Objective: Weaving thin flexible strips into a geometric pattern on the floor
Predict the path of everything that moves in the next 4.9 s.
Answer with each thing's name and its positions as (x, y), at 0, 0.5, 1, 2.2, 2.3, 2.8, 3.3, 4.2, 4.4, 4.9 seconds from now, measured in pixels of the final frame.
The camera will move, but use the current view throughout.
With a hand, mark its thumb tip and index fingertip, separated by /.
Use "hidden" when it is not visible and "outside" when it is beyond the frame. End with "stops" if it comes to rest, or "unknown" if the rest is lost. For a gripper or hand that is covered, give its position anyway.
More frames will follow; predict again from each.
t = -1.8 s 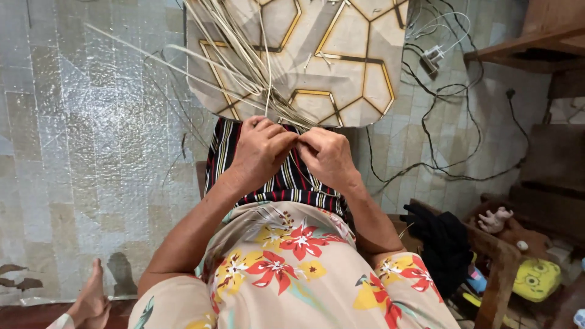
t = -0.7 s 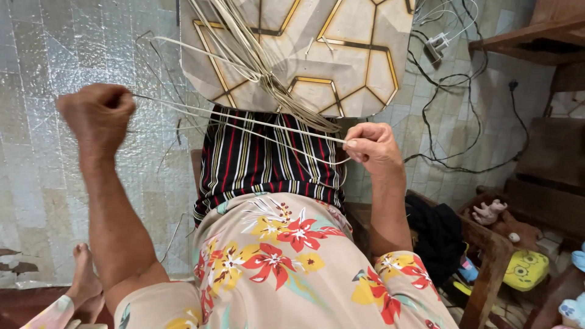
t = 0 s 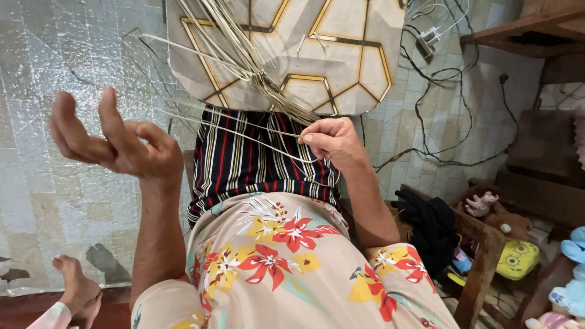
thin pale palm strip: (256, 126) (284, 137) (258, 132) (273, 138) (270, 137) (259, 130) (249, 125) (254, 112) (259, 116) (273, 148)
left hand: (119, 129)/(113, 89) (288, 138)/(282, 134) (226, 139)/(226, 155) (271, 138)/(270, 138) (258, 135)/(257, 134) (229, 133)/(228, 125) (271, 142)/(268, 123) (280, 146)/(275, 148) (280, 149)/(274, 150) (265, 138)/(261, 137)
right hand: (304, 137)/(301, 139) (291, 142)/(288, 139) (313, 122)/(309, 120) (277, 141)/(275, 138) (283, 146)/(281, 142) (289, 136)/(290, 132) (280, 140)/(281, 138) (268, 139)/(269, 137) (272, 138)/(273, 139) (277, 140)/(277, 143)

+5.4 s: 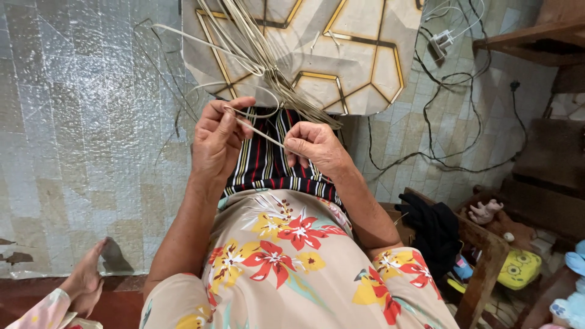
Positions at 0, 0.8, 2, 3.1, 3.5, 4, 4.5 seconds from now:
partly woven bundle of palm strips: (271, 74) (271, 74) (271, 74) (267, 69) (263, 71) (252, 66) (248, 61)
thin pale palm strip: (256, 131) (221, 116) (279, 131) (314, 69) (310, 59) (306, 45) (311, 51)
left hand: (230, 111)/(230, 112) (108, 85)/(108, 89) (279, 131)/(274, 131) (257, 78)/(252, 74) (256, 79)/(254, 80) (257, 82)/(256, 83) (254, 85)/(256, 85)
right hand: (285, 141)/(285, 145) (325, 135)/(325, 138) (285, 126)/(281, 125) (275, 97)/(266, 93) (274, 98)/(267, 96) (265, 76)/(258, 75) (250, 83)/(249, 76)

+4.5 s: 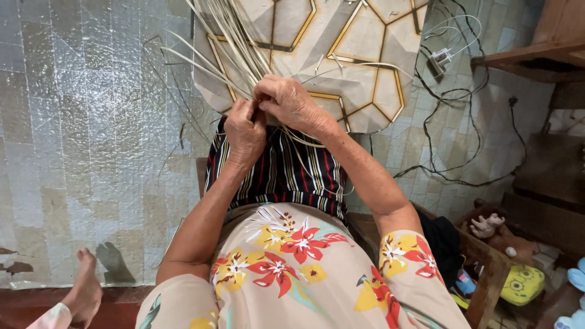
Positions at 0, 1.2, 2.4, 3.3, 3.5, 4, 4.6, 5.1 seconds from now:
partly woven bundle of palm strips: (256, 87) (260, 95) (270, 102) (269, 104) (265, 98) (266, 103) stops
left hand: (261, 107)/(262, 107) (263, 104)/(263, 104) (266, 111)/(266, 109) stops
right hand: (257, 106)/(256, 99) (266, 118)/(266, 119) (276, 127)/(270, 122) (275, 108)/(268, 96) (272, 109)/(269, 106) (268, 127)/(271, 122) (277, 126)/(284, 131) (277, 118)/(271, 114)

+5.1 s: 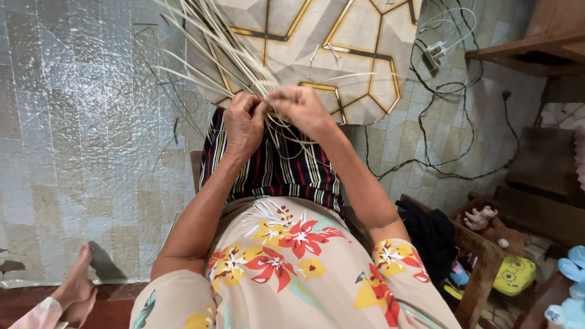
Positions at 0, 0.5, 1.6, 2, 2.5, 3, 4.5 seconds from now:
left hand: (265, 103)/(263, 103) (264, 102)/(261, 104) (270, 106)/(268, 105) (268, 107)/(267, 107) (268, 104)/(262, 114) (266, 106)/(264, 103) outside
right hand: (273, 108)/(266, 103) (273, 101)/(267, 88) (274, 117)/(276, 112) (276, 109)/(276, 112) (283, 105)/(292, 101) (274, 127)/(282, 129) (277, 108)/(278, 105)

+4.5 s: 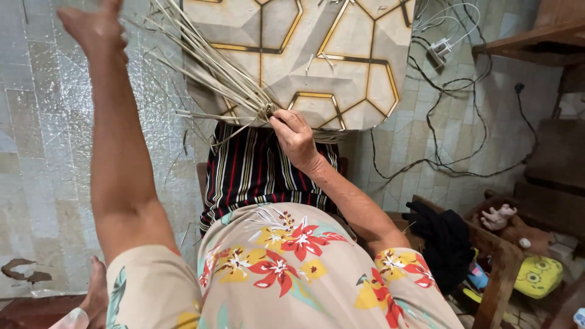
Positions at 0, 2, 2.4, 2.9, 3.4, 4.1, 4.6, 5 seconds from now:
partly woven bundle of palm strips: (261, 105) (270, 91) (264, 79) (267, 89) stops
thin pale palm strip: hidden hidden hidden hidden hidden (267, 147) (258, 136) (266, 151)
left hand: outside/(82, 0) outside (270, 84)/(258, 94) (244, 78)/(247, 99) (238, 79)/(247, 92) (267, 95)/(272, 103) (176, 39)/(172, 49) (182, 47)/(141, 45)
right hand: (272, 121)/(272, 118) (280, 102)/(278, 102) (273, 94)/(275, 94) unknown

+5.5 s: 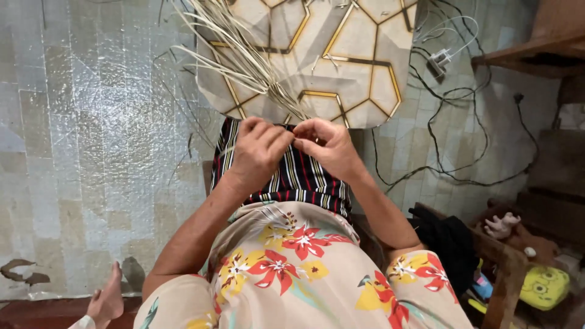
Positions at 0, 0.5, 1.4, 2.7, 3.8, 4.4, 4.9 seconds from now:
partly woven bundle of palm strips: (272, 88) (272, 88) (269, 87) (260, 93) (249, 89) (252, 92) (256, 94)
thin pale palm strip: (292, 137) (297, 121) (265, 84) (299, 57) (306, 55) (307, 63) (305, 60)
left hand: (290, 138)/(293, 136) (276, 139)/(275, 141) (253, 98)/(252, 96) (257, 100)/(255, 98) (252, 100)/(253, 99) (256, 104)/(257, 104) (260, 105)/(260, 105)
right hand: (297, 140)/(294, 134) (322, 108)/(325, 108) (285, 107)/(284, 94) (263, 108)/(270, 107) (250, 98)/(252, 90) (251, 95)/(258, 92) (259, 106)/(260, 103)

